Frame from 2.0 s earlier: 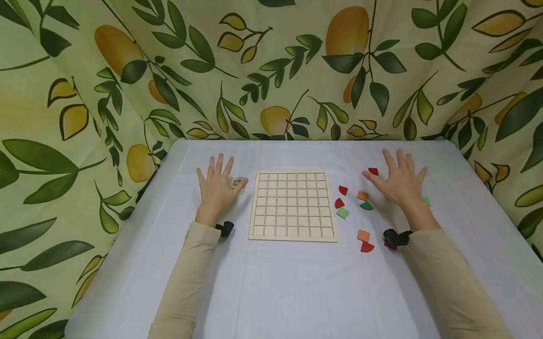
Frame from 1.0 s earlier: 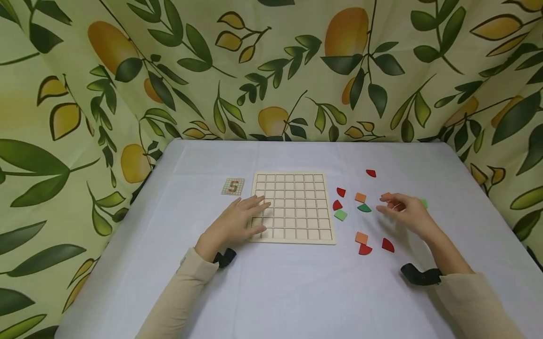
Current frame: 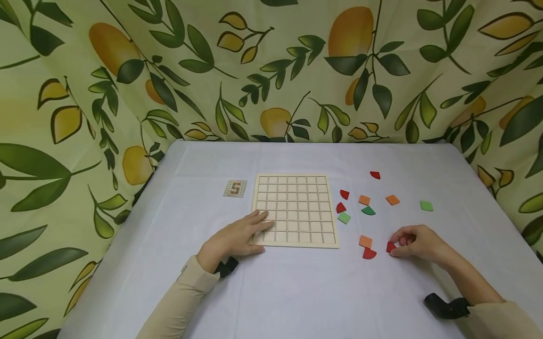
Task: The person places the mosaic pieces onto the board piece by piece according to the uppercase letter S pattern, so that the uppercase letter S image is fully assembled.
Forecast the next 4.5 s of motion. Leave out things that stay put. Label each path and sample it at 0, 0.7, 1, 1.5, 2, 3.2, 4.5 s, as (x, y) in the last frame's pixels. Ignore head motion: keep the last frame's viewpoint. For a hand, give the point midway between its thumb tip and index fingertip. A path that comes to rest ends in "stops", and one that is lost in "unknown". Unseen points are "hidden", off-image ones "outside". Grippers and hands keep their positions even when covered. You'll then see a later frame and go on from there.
wooden grid board: (294, 210) (302, 210) stops
red quarter-circle tile: (391, 248) (384, 238) (374, 227) (355, 212) (338, 201) (315, 189) (313, 188)
right hand: (396, 251) (390, 242) (379, 231) (360, 215) (343, 204) (318, 191) (316, 189)

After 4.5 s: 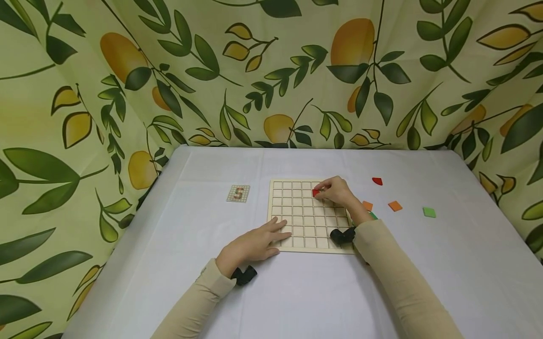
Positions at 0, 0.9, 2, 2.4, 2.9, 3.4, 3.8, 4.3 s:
orange square tile: (367, 205) (367, 205) (367, 205) (367, 206) (367, 205) (361, 201) (352, 198) (337, 194)
right hand: (318, 194) (337, 193) (369, 202) (372, 205) (373, 206) (368, 203) (359, 200) (343, 196)

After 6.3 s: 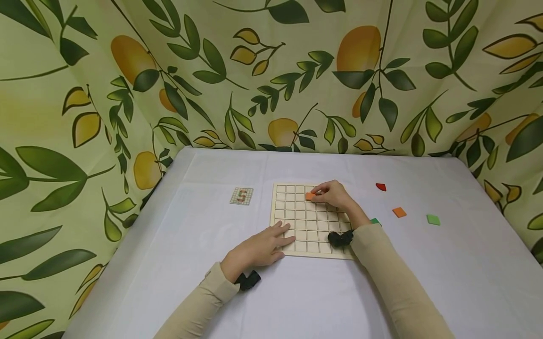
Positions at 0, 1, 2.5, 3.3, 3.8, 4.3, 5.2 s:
right hand: (315, 198) (320, 195) (351, 205) (360, 216) (362, 219) (363, 219) (358, 213)

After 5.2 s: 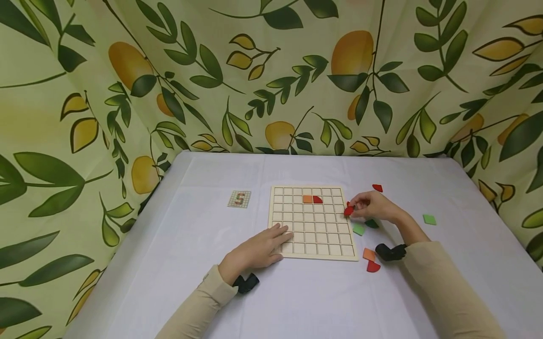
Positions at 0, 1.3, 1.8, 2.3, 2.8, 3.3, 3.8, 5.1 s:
red quarter-circle tile: (348, 212) (328, 203) (320, 200) (310, 196) (301, 197) (298, 198) stops
right hand: (355, 214) (334, 204) (325, 202) (316, 198) (305, 199) (303, 199) (303, 200) (306, 196)

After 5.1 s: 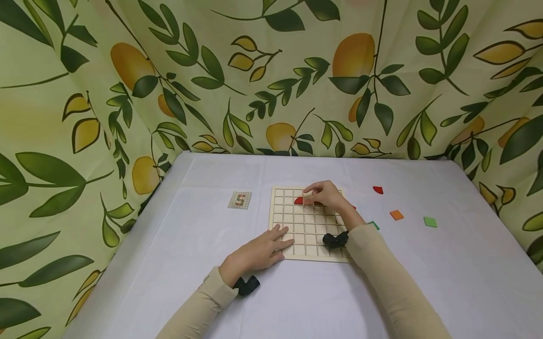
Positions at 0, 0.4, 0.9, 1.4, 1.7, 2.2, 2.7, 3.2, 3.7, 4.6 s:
right hand: (307, 197) (309, 197) (316, 195) (323, 196) (329, 199) (340, 205) (355, 216) (362, 229) (364, 233) (367, 237)

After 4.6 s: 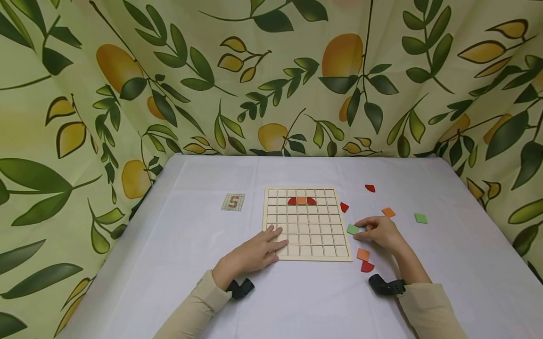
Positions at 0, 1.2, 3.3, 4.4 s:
light green square tile: (353, 230) (351, 226) (326, 211) (308, 212)
right hand: (360, 234) (358, 229) (332, 213) (314, 214)

